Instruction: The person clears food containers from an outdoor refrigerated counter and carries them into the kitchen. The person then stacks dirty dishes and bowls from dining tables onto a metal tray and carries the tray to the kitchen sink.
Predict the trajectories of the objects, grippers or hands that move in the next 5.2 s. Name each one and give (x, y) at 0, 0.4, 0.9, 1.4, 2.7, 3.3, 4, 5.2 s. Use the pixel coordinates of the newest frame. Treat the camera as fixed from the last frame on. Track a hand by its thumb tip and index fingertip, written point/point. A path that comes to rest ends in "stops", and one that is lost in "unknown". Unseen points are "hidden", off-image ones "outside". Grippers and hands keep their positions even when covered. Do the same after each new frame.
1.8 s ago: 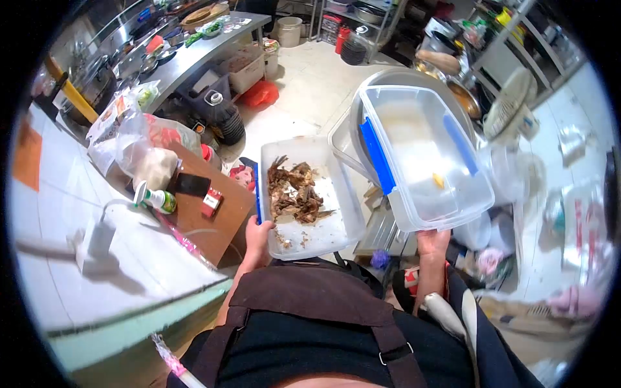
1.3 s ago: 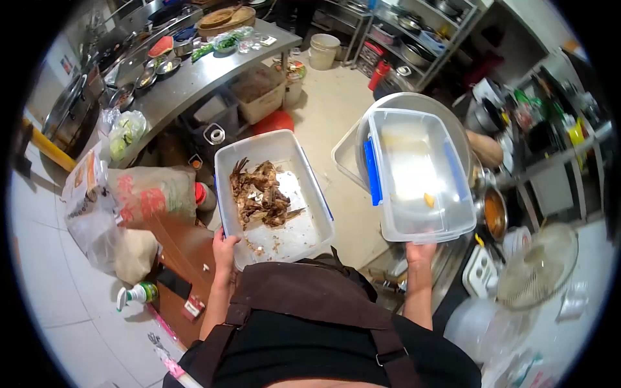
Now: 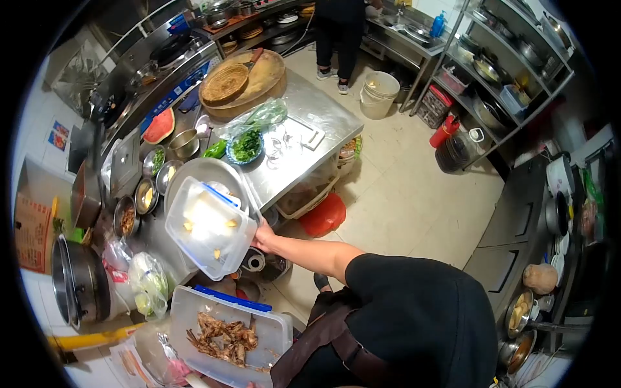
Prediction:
deep plastic container with blue clips: (231, 338) (235, 293) (363, 165) (421, 88) (389, 77) (419, 73) (461, 153) (201, 130)
clear plastic container stacked with metal basin and lid: (211, 223) (218, 192) stops
left hand: (240, 368)/(233, 364) (251, 351)/(240, 343) (388, 197)/(374, 190) (411, 90)/(401, 94) (425, 93)/(424, 98) (449, 120)/(447, 123) (504, 200)/(501, 203) (436, 330)/(434, 327)
right hand: (242, 225)/(251, 214) (339, 207)/(331, 204) (472, 149)/(466, 125) (456, 102)/(451, 98) (413, 69)/(409, 73) (433, 72)/(430, 72) (487, 132)/(488, 130) (221, 126)/(207, 121)

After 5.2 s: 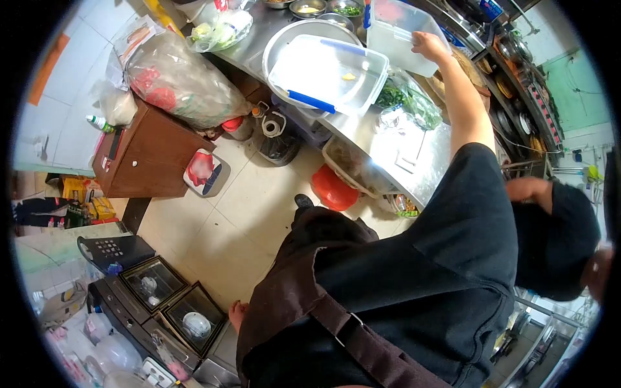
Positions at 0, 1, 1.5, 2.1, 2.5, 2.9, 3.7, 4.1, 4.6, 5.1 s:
deep plastic container with blue clips: (403, 34) (427, 36) (427, 36) (427, 36) hidden hidden hidden hidden hidden hidden
dark door curtain: hidden hidden (50, 232) (30, 218) (32, 222) hidden hidden hidden hidden hidden
left hand: (238, 303)/(241, 300) (224, 307)/(226, 305) (123, 281)/(124, 277) (44, 208)/(42, 203) (29, 214)/(26, 217) (46, 185)/(44, 184) (61, 124)/(62, 123) (67, 117)/(69, 120) (72, 103)/(72, 103) (75, 104)/(75, 105)
right hand: (413, 48)/(414, 34) (195, 169)/(191, 166) (115, 235)/(117, 231) (69, 217)/(70, 215) (68, 175)/(70, 173) (70, 137)/(72, 136) (76, 84)/(77, 84) (79, 74)/(81, 73) (89, 69)/(90, 68) (75, 67)/(77, 65)

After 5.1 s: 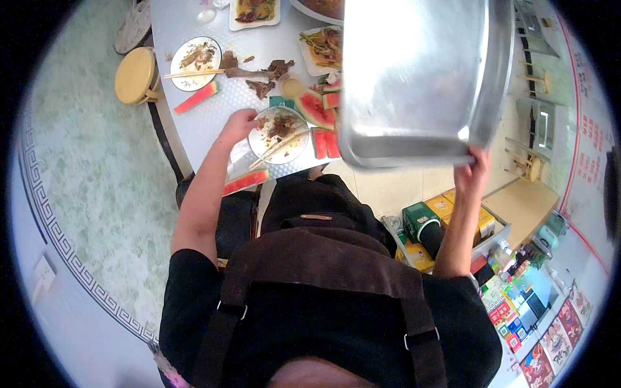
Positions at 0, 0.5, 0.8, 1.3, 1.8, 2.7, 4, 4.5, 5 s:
rectangular metal tray: (423, 78) (480, 139) (459, 141) (443, 147) (439, 139) (388, 126) (411, 118) (397, 121) (373, 129)
round white plate: (278, 135) (244, 109) (237, 22) outside outside (393, 127) (407, 123) (389, 116) (379, 116)
round white plate: (196, 64) (196, 64) (196, 64) (196, 64) (196, 64) (196, 64) outside outside (363, 115)
pair of wooden chopsticks: (279, 147) (258, 135) hidden hidden hidden hidden hidden hidden hidden
left hand: (258, 123)/(254, 122) (215, 105)/(218, 98) (204, 27)/(203, 22) outside outside (264, 38)/(258, 22) outside outside (340, 103)/(326, 101)
right hand: (473, 148)/(479, 135) (474, 217)/(482, 208) (455, 233)/(463, 218) (435, 242)/(443, 228) (433, 233)/(442, 218) (414, 221)/(423, 202) (413, 223)/(423, 207) (411, 215)/(419, 194) (410, 208)/(415, 185)

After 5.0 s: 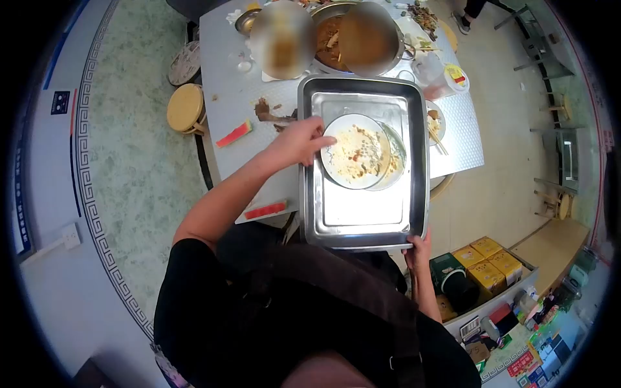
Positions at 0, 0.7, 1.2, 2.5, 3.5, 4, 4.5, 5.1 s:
rectangular metal tray: (364, 163) (410, 158) (403, 165) (420, 165) (427, 165) (421, 169) (411, 173) (388, 152)
round white plate: (355, 151) (426, 163) (416, 161) (434, 158) (442, 162) (436, 164) (425, 174) (399, 141)
white rectangular plate: (283, 50) (274, 66) (269, 61) (418, 171) (430, 170) (424, 170) (411, 172) (378, 143)
white rectangular plate with orange sauce: (339, 96) (339, 96) (339, 96) (339, 96) (296, 96) (299, 45) (335, 14) (320, 62)
pair of wooden chopsticks: hidden hidden hidden hidden (280, 115) (282, 63) (339, 59) (339, 59)
left hand: (331, 141)/(322, 140) (261, 89)/(262, 89) (242, 80)/(249, 78) (336, 102)/(336, 102) (262, 92)/(266, 90) (258, 40)/(262, 39) (334, 0)/outside (265, 62)/(264, 55)
right hand: (410, 237)/(417, 217) (427, 250)/(440, 235) (425, 254)/(438, 239) (431, 254)/(443, 240) (433, 261)/(447, 246) (429, 263)/(443, 247) (421, 264)/(433, 249) (424, 229)/(432, 208)

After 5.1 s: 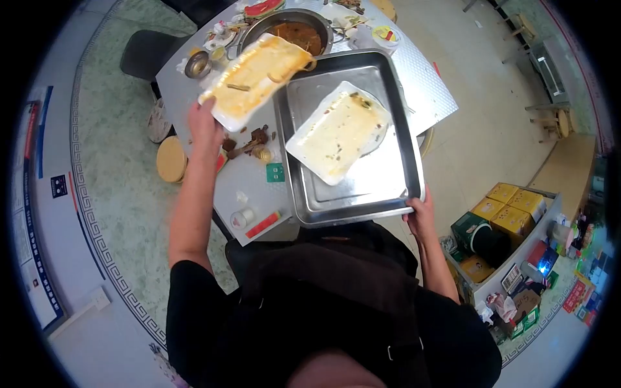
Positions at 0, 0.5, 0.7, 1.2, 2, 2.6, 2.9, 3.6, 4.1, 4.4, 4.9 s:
rectangular metal tray: (349, 138) (348, 144) (345, 141) (322, 134) (290, 169) (253, 210) (266, 219) (254, 186) (249, 179) (253, 160) (298, 119)
white rectangular plate: (339, 133) (333, 131) (331, 127) (309, 123) (258, 159) (217, 210) (228, 220) (219, 195) (221, 190) (230, 167) (285, 157)
white rectangular plate with orange sauce: (256, 81) (241, 51) (266, 12) (286, 121) (297, 168) (251, 208) (260, 213) (255, 186) (259, 180) (267, 160) (325, 129)
round white plate: hidden (397, 86) (397, 86) (397, 86) (397, 86) (379, 90) (378, 93) (332, 64) (300, 30) (298, 25) (264, 85)
pair of wooden chopsticks: hidden (416, 94) (416, 94) (416, 94) (416, 94) (386, 94) (386, 102) (346, 69) (298, 67) stops
left hand: (212, 97)/(211, 92) (207, 64)/(206, 61) (250, 24)/(247, 21) (240, 122)/(242, 116) (241, 204)/(251, 197) (229, 257)/(234, 244) (243, 261)/(247, 248) (232, 240)/(236, 232) (232, 233)/(238, 229) (233, 211)/(237, 211) (271, 165)/(279, 161)
right hand: (409, 201)/(412, 178) (411, 203)/(413, 179) (404, 208)/(407, 184) (382, 192)/(385, 166) (366, 194)/(362, 167) (401, 90)/(406, 88) (396, 100)/(399, 97) (362, 61)/(361, 58) (299, 14)/(299, 12) (314, 10)/(315, 7) (290, 73)/(293, 73)

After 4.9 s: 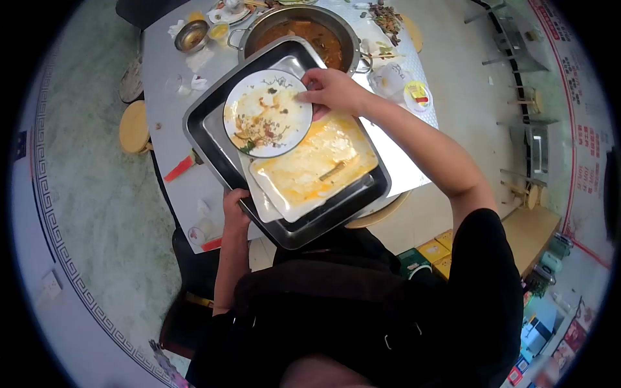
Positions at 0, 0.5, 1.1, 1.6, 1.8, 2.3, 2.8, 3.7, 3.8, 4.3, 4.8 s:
rectangular metal tray: (287, 144) (294, 158) (287, 169) (278, 169) (270, 176) (246, 183) (245, 184) (212, 190) (210, 194) (208, 204) (210, 207)
white rectangular plate: (262, 184) (279, 221) (278, 231) (273, 236) (266, 244) (248, 252) (245, 241) (224, 254) (222, 258) (217, 264) (221, 269)
white rectangular plate with orange sauce: (314, 167) (321, 186) (311, 192) (307, 190) (300, 199) (279, 205) (276, 197) (255, 202) (256, 205) (239, 210) (244, 212)
round white plate: (268, 113) (262, 143) (246, 162) (244, 163) (237, 171) (217, 182) (219, 173) (187, 184) (184, 191) (171, 200) (171, 200)
white rectangular plate: (374, 44) (374, 44) (379, 48) (381, 34) (375, 24) (300, 27) (279, 29) (202, 212) (201, 218) (192, 223) (193, 226)
small metal bowl: (191, 36) (191, 36) (191, 36) (191, 36) (191, 36) (191, 36) (191, 36) (194, 43) (195, 40) (186, 43) (266, 47)
pair of wooden chopsticks: (380, 55) (380, 55) (390, 74) (403, 69) (401, 80) hidden hidden hidden hidden hidden hidden
left hand: (245, 191)/(254, 187) (251, 211)/(256, 213) (252, 229)/(256, 222) (247, 230)/(252, 231) (240, 240)/(244, 232) (221, 242)/(226, 235) (220, 238)/(222, 235) (192, 244)/(193, 232) (191, 249)/(193, 238) (191, 257)/(192, 245) (198, 264)/(196, 249)
right hand: (301, 96)/(303, 95) (411, 53)/(413, 57) (391, 62)/(393, 59) (404, 42)/(406, 39) (400, 30)/(400, 27) (330, 17)/(327, 13) (340, 11)/(349, 10) (209, 60)/(208, 52) (203, 55)/(205, 51) (204, 56)/(204, 50) (294, 42)/(293, 45)

